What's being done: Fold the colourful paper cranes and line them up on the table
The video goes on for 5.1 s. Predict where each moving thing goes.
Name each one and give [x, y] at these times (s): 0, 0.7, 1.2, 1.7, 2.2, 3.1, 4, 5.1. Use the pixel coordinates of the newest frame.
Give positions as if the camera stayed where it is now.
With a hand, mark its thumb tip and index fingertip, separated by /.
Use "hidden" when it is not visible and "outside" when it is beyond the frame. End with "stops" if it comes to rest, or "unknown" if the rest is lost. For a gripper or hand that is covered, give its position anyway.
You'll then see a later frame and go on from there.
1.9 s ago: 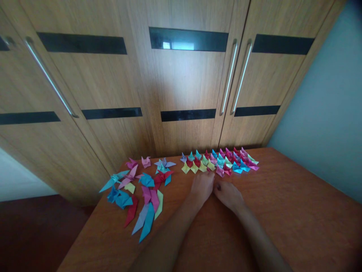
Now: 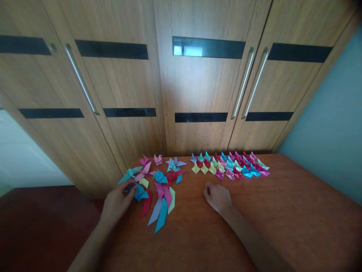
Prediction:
small blue paper crane: [130, 187] [131, 188] [131, 189] [128, 187] [179, 192] [202, 201] [211, 181] [211, 172]
left hand: [136, 187]/[136, 183] [130, 191]/[132, 183] [126, 192]/[130, 188] [124, 192]/[127, 186] [172, 197]/[176, 188] [197, 206]/[198, 204] [209, 186]/[211, 188] [212, 179]/[213, 180]
right hand: [207, 188]/[208, 190] [205, 185]/[205, 188] [205, 185]/[205, 187] [206, 186]/[205, 188] [204, 188]/[201, 192] [207, 190]/[206, 197] [220, 187]/[220, 191] [220, 187]/[220, 190]

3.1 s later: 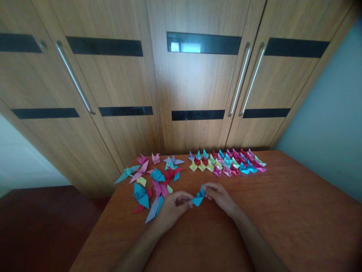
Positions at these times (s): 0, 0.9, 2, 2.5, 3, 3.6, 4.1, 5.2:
small blue paper crane: [199, 199] [208, 178] [208, 169] [208, 170] [208, 173] stops
small mint paper crane: [169, 163] [169, 163] [169, 163] [169, 163] [169, 163] hidden hidden [196, 196]
left hand: [194, 204]/[195, 201] [206, 183]/[208, 185] [209, 177]/[211, 178] [211, 180]/[212, 179] [167, 166]/[169, 164] [168, 164]/[173, 162] unknown
right hand: [203, 187]/[203, 194] [217, 184]/[217, 188] [217, 184]/[217, 187] [216, 184]/[216, 187] [199, 200]/[196, 202] [199, 197]/[197, 200] [200, 197]/[197, 201] [200, 190]/[201, 196]

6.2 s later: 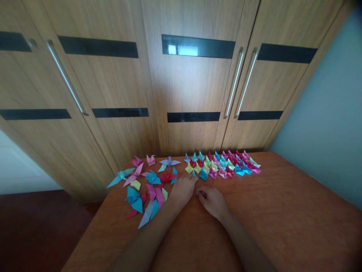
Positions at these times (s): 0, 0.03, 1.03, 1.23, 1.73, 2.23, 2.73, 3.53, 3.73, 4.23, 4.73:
large red paper crane: [167, 178] [167, 178] [167, 178] [167, 178] [167, 178] [167, 178] [167, 178] [180, 198] [183, 200] [185, 204] [183, 200]
left hand: [193, 183]/[194, 185] [194, 183]/[194, 184] [194, 178]/[196, 179] [194, 179]/[196, 179] [184, 194]/[188, 194] [174, 211]/[179, 214] [174, 213]/[180, 215] [172, 200]/[173, 195] [178, 202]/[179, 203] [179, 204]/[180, 209] [172, 201]/[171, 206]
right hand: [200, 194]/[197, 195] [200, 194]/[197, 195] [200, 194]/[197, 195] [200, 194]/[197, 196] [200, 194]/[197, 196] [199, 193]/[197, 195] [175, 179]/[178, 173] [189, 193]/[188, 193] [189, 198]/[188, 195] [193, 201]/[191, 205] [197, 194]/[198, 202]

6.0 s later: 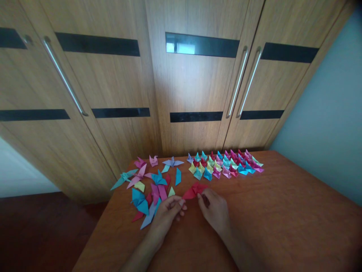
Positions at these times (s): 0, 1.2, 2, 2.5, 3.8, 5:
large red paper crane: [195, 191] [202, 185] [203, 184] stops
large blue paper crane: [139, 200] [139, 200] [139, 200] [139, 200] [196, 208] [196, 207]
left hand: [185, 201]/[185, 204] [186, 203]/[186, 207] [185, 204]/[187, 206] [183, 204]/[186, 204] [192, 203]/[196, 206] [194, 208]/[197, 207]
right hand: [202, 196]/[201, 200] [207, 188]/[209, 192] [208, 189]/[209, 193] [204, 195]/[205, 201] [205, 188]/[198, 199] [204, 201]/[201, 205]

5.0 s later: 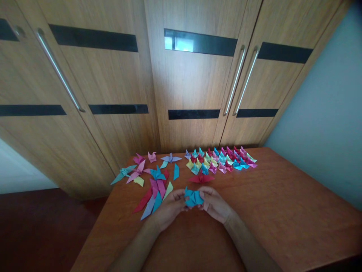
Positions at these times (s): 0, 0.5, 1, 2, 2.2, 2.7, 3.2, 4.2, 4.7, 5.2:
large blue paper crane: [193, 199] [191, 198] [190, 198] [192, 193] [193, 191] [192, 186] [213, 174] [221, 182] [222, 181] [224, 179]
left hand: [191, 200]/[193, 199] [190, 200]/[191, 200] [189, 199]/[190, 200] [187, 192]/[187, 196] [184, 190]/[185, 196] [185, 188]/[185, 194] [187, 189]/[188, 197] [198, 179]/[196, 176] [194, 182]/[195, 179] [192, 182]/[193, 179]
right hand: [201, 193]/[197, 197] [195, 196]/[195, 201] [197, 195]/[194, 193] [198, 188]/[197, 188] [200, 185]/[198, 186] [197, 191]/[198, 194] [218, 179]/[219, 183] [226, 185]/[229, 188] [227, 185]/[229, 188] [228, 183]/[230, 185]

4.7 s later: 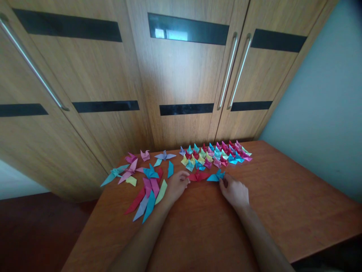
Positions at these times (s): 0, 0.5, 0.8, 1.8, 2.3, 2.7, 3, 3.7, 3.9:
large blue paper crane: [217, 177] [218, 174] [214, 172] stops
large blue paper crane: [148, 173] [148, 173] [148, 173] [148, 173] [148, 173] [150, 174] [149, 175] [175, 191] [174, 192]
left hand: [188, 179]/[190, 176] [186, 179]/[188, 176] [186, 180]/[188, 177] [186, 179]/[187, 176] [162, 176]/[164, 172] [146, 172]/[145, 168] [147, 173]/[149, 172] [174, 187]/[176, 187] [173, 189]/[175, 189]
right hand: [222, 180]/[224, 183] [223, 178]/[225, 180] [218, 176]/[220, 178] [216, 175]/[219, 178] [198, 185]/[199, 192] [182, 195]/[184, 200] [182, 196]/[184, 201] [217, 174]/[222, 176] [216, 174]/[219, 175]

